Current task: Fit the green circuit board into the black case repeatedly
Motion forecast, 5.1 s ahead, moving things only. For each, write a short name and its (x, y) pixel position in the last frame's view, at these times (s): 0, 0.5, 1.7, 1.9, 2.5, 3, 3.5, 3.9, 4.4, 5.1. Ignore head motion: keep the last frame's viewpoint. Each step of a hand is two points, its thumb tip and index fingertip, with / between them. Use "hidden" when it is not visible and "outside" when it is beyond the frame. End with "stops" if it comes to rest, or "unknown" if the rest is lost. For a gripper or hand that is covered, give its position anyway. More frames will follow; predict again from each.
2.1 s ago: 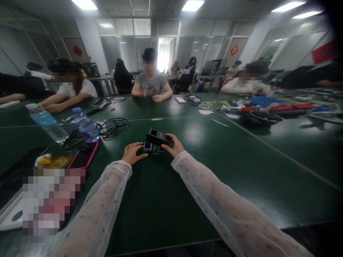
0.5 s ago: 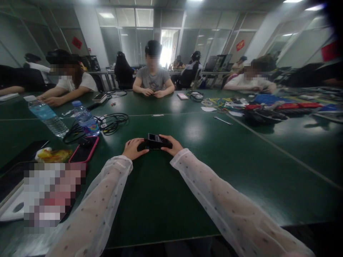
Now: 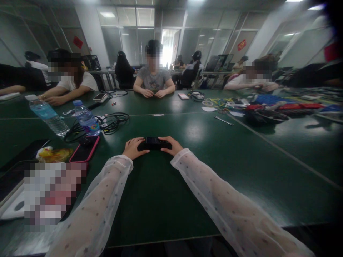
black plastic case: (158, 143) (157, 144) (157, 143) (157, 144) (157, 143) (158, 143) (171, 132) (167, 136) stops
right hand: (162, 149)/(159, 138) (162, 149)/(159, 138) (162, 149)/(161, 136) (162, 150)/(161, 136) (162, 150)/(161, 136) (162, 149)/(162, 138) (171, 139)/(177, 131) (170, 142)/(172, 132) stops

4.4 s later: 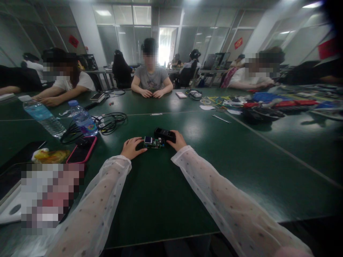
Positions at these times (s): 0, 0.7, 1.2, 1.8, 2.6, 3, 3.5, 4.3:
black plastic case: (165, 135) (165, 135) (164, 135) (161, 131) (156, 138) (156, 138) (156, 143) (156, 143)
right hand: (168, 141)/(170, 132) (167, 141)/(170, 132) (167, 141)/(169, 132) (164, 138)/(167, 128) (162, 145)/(161, 133) (162, 146)/(160, 132) (162, 149)/(158, 136) (162, 150)/(158, 136)

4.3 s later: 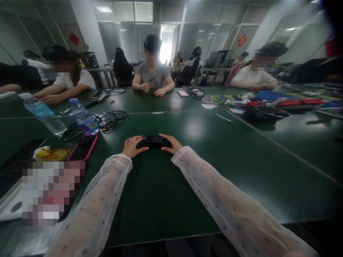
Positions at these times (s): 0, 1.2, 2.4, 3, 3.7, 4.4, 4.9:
black plastic case: (157, 141) (157, 142) (157, 142) (164, 133) (169, 133) stops
right hand: (163, 149)/(159, 134) (162, 149)/(162, 135) (161, 149)/(162, 135) (166, 138)/(169, 131) (171, 139)/(176, 131) (171, 139)/(175, 131) (170, 139)/(175, 127)

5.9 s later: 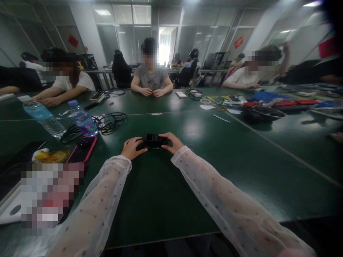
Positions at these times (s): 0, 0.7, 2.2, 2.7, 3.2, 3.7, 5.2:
black plastic case: (156, 141) (155, 143) (155, 143) (155, 143) (155, 144) (156, 143) (171, 133)
right hand: (163, 146)/(159, 136) (160, 150)/(157, 139) (161, 150)/(157, 139) (160, 150)/(157, 139) (160, 150)/(157, 138) (160, 151)/(160, 136) (173, 138)/(176, 130)

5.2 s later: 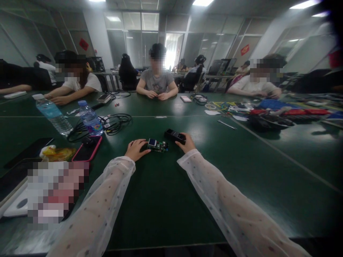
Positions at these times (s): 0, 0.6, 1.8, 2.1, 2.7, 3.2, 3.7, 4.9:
black plastic case: (175, 136) (175, 136) (161, 141) (159, 145) (160, 145) (160, 145) (168, 133) (176, 136)
right hand: (177, 142)/(180, 134) (177, 142)/(180, 133) (165, 147)/(167, 135) (165, 152)/(164, 140) (164, 152)/(163, 139) (164, 152)/(164, 139) (171, 140)/(174, 131) (179, 142)/(182, 133)

